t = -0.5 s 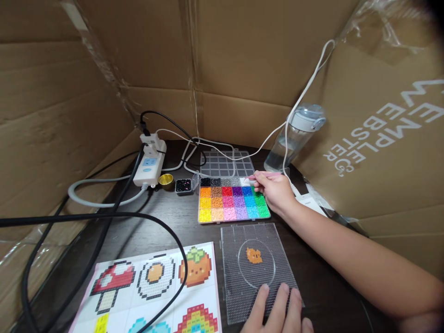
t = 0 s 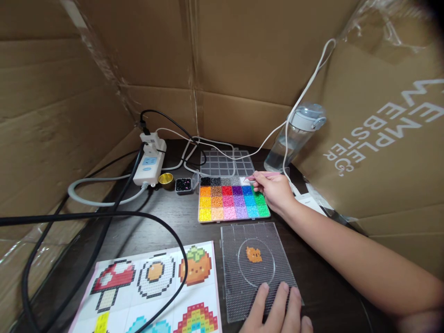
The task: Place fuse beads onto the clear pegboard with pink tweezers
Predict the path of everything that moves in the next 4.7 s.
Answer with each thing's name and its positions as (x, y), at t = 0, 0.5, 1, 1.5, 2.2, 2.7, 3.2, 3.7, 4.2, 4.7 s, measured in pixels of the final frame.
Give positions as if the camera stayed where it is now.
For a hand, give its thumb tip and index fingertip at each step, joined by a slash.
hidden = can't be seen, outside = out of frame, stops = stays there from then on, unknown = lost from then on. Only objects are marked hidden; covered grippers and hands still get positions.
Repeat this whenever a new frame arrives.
pink tweezers: (264, 176) (264, 176) (264, 175) (242, 198) (296, 246) (293, 248) (293, 248) (293, 248) (290, 237) (279, 196)
right hand: (251, 172)/(251, 178) (251, 172)/(251, 178) (251, 171)/(250, 178) (228, 196)/(229, 205) (284, 247)/(280, 248) (280, 250)/(277, 256) (279, 251)/(276, 256) (279, 252)/(276, 256) (285, 237)/(278, 244) (266, 193)/(259, 202)

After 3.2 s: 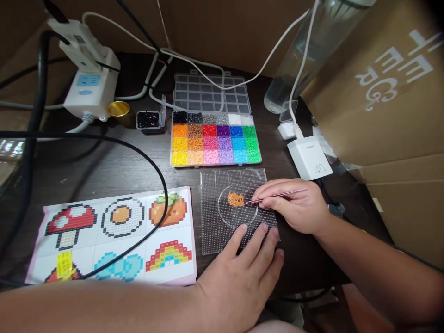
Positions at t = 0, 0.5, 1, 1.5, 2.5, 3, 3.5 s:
pink tweezers: (275, 195) (275, 195) (274, 184) (270, 125) (283, 196) (278, 195) (277, 195)
left hand: (273, 289)/(282, 253) (272, 289)/(282, 253) (273, 273)/(282, 254) (270, 264)/(280, 248) (272, 288)/(282, 253) stops
right hand: (259, 199)/(254, 203) (258, 199)/(254, 203) (268, 184)/(259, 191) (249, 120)/(239, 137) (269, 197)/(261, 201) (264, 195)/(259, 204) (262, 196)/(257, 204)

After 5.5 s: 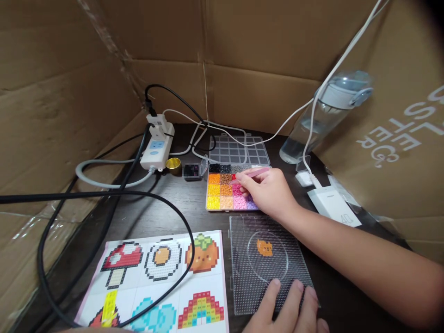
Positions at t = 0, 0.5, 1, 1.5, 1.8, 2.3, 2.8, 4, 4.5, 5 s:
pink tweezers: (251, 174) (307, 238) (309, 238) (308, 239) (309, 239) (307, 239) (307, 239) (263, 175) (307, 228) (297, 210)
right hand: (236, 173)/(236, 182) (290, 238)/(285, 240) (293, 241)/(289, 245) (291, 240)/(287, 244) (291, 240)/(288, 246) (292, 241)/(287, 245) (291, 241)/(286, 245) (246, 176)/(245, 183) (302, 229)/(295, 230) (288, 205)/(280, 211)

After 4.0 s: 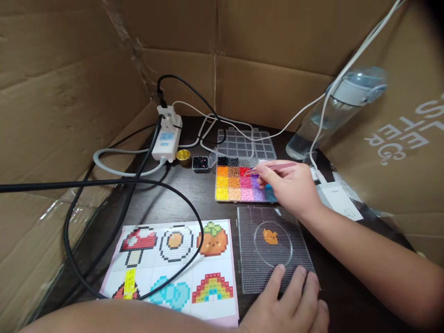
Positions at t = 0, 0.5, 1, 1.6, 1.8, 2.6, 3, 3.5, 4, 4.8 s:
pink tweezers: (272, 167) (312, 218) (304, 201) (261, 175) (263, 174) (315, 225) (312, 225) (311, 220) (269, 169) (314, 226)
left hand: (321, 324)/(327, 299) outside/(327, 301) (325, 330)/(329, 303) (320, 323)/(328, 300) (320, 322)/(327, 299) outside/(328, 301) outside/(328, 302) outside/(330, 306) (321, 327)/(329, 301) outside/(329, 303)
right hand: (256, 167)/(254, 175) (307, 219)/(301, 219) (296, 196)/(288, 201) (248, 169)/(249, 179) (249, 166)/(251, 176) (299, 226)/(294, 229) (297, 226)/(295, 233) (302, 218)/(297, 226) (251, 169)/(249, 175) (298, 224)/(296, 232)

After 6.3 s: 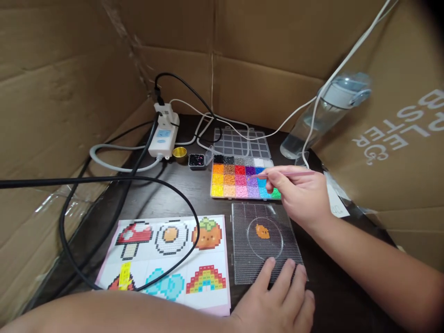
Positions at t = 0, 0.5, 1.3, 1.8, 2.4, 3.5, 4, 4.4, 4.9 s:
pink tweezers: (283, 174) (261, 170) (303, 224) (301, 224) (308, 235) stops
left hand: (309, 318)/(314, 293) (311, 320)/(313, 294) outside/(315, 293) outside/(315, 293) outside/(315, 296) stops
right hand: (268, 171)/(262, 178) (246, 169)/(246, 173) (288, 225)/(283, 228) (288, 223)/(282, 227) (292, 228)/(285, 230) (288, 230)/(283, 236) stops

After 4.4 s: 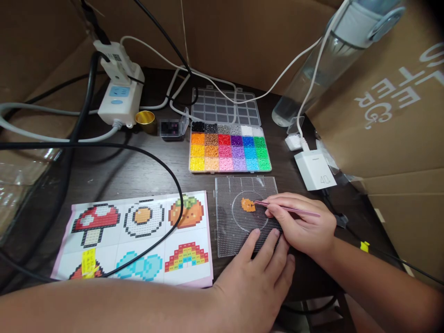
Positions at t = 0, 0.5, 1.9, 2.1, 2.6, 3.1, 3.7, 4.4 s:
pink tweezers: (288, 209) (289, 208) (289, 209) (289, 209) (289, 209) (289, 210) (289, 208) (256, 134)
left hand: (287, 294)/(293, 259) (285, 294)/(293, 259) (285, 292)/(293, 260) (286, 294)/(294, 261) (286, 293)/(293, 260) (287, 295)/(293, 260) (286, 294)/(293, 259) (282, 270)/(293, 254)
right hand: (272, 202)/(264, 208) (273, 203)/(267, 209) (272, 205)/(266, 208) (272, 204)/(266, 207) (272, 205)/(267, 208) (273, 205)/(265, 209) (274, 204)/(266, 208) (243, 124)/(237, 139)

